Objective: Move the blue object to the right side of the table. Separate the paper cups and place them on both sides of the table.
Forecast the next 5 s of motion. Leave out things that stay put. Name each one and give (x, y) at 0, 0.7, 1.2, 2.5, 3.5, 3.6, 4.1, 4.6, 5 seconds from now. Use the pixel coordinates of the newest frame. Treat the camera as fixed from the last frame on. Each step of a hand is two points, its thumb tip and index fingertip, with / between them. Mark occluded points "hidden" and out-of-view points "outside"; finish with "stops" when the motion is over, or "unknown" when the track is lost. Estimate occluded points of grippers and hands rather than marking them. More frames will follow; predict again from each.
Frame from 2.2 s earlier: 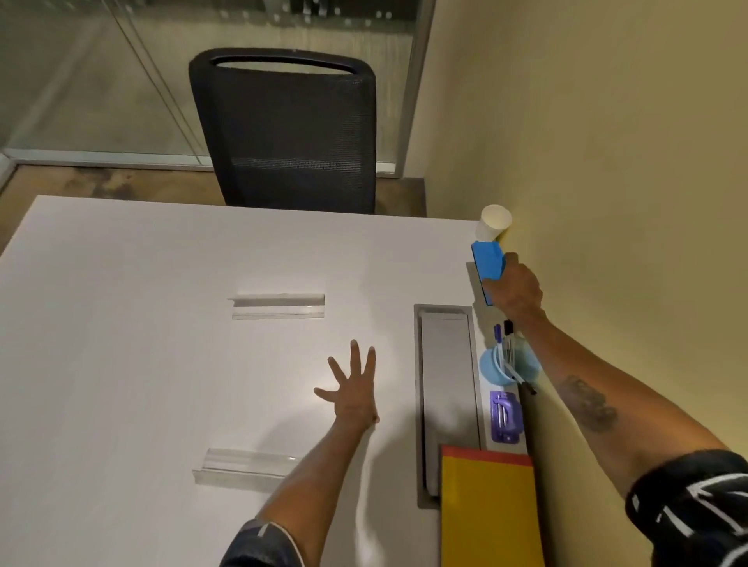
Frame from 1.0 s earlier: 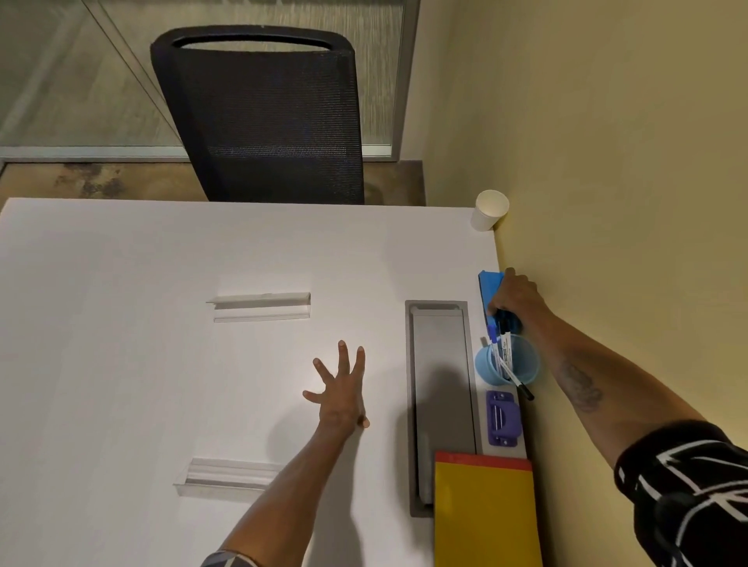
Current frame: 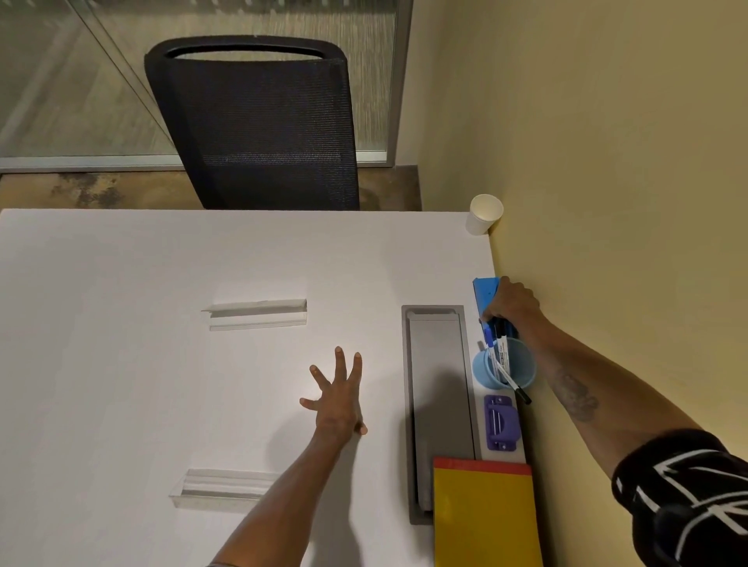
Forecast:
white paper cup: (480, 221) (480, 221) (480, 221) (468, 223) (388, 313) (369, 338) (297, 430) outside outside
white paper cup: (486, 210) (486, 210) (486, 210) (475, 211) (396, 297) (380, 322) (301, 415) outside outside
left hand: (368, 436)/(358, 356) (368, 436)/(357, 356) (369, 435)/(358, 356) (369, 433)/(358, 355) (363, 401)/(333, 340) (362, 405)/(322, 339) (339, 452)/(280, 379) outside/(263, 526) outside
right hand: (481, 323)/(504, 292) (474, 313)/(503, 289) (473, 289)/(499, 277) (479, 229)/(484, 223) (398, 316)/(404, 304) (382, 342)/(387, 329) (315, 435)/(311, 438) outside/(330, 566) outside

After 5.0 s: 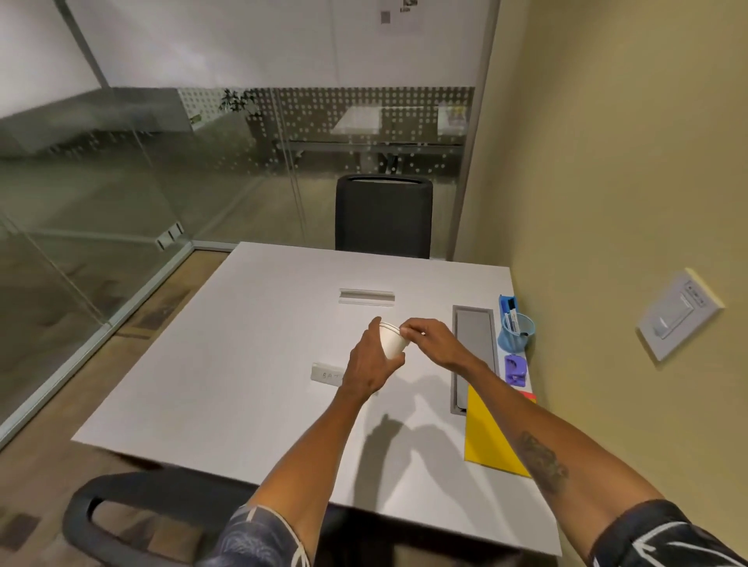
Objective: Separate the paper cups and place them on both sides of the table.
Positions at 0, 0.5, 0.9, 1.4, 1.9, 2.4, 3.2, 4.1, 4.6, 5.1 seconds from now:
white paper cup: (392, 344) (301, 360) (151, 384) outside outside outside (45, 252) (195, 239) (238, 252) (264, 258)
white paper cup: (395, 332) (310, 339) (161, 358) outside outside outside (68, 254) (200, 255) (229, 281) (241, 292)
left hand: (404, 353)/(379, 319) (316, 373)/(292, 342) (175, 386)/(146, 354) (12, 434)/outside outside outside (45, 257)/(58, 245) (189, 245)/(215, 234) (231, 258)/(257, 251) (255, 262)/(281, 261)
right hand: (406, 330)/(401, 340) (328, 333)/(323, 341) (162, 360)/(191, 342) outside/(1, 380) outside outside (55, 242)/(82, 247) (195, 244)/(209, 252) (225, 269)/(238, 285) (241, 280)/(245, 301)

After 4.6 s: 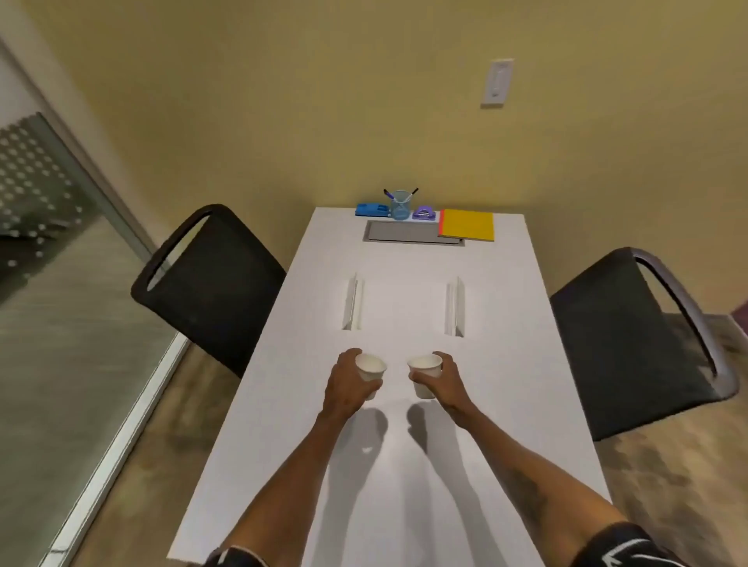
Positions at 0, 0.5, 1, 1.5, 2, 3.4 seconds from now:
white paper cup: (370, 372) (370, 345) (391, 335) (409, 334) (404, 337) (338, 334)
white paper cup: (425, 373) (431, 364) (459, 350) (460, 342) (456, 340) (442, 332)
left hand: (383, 380)/(360, 352) (377, 356)/(367, 329) (398, 346)/(388, 321) (416, 345)/(405, 321) (409, 348)/(400, 324) (341, 343)/(333, 321)
right hand: (410, 379)/(428, 361) (414, 364)/(445, 353) (447, 353)/(475, 339) (454, 347)/(471, 332) (449, 343)/(468, 329) (387, 361)/(389, 357)

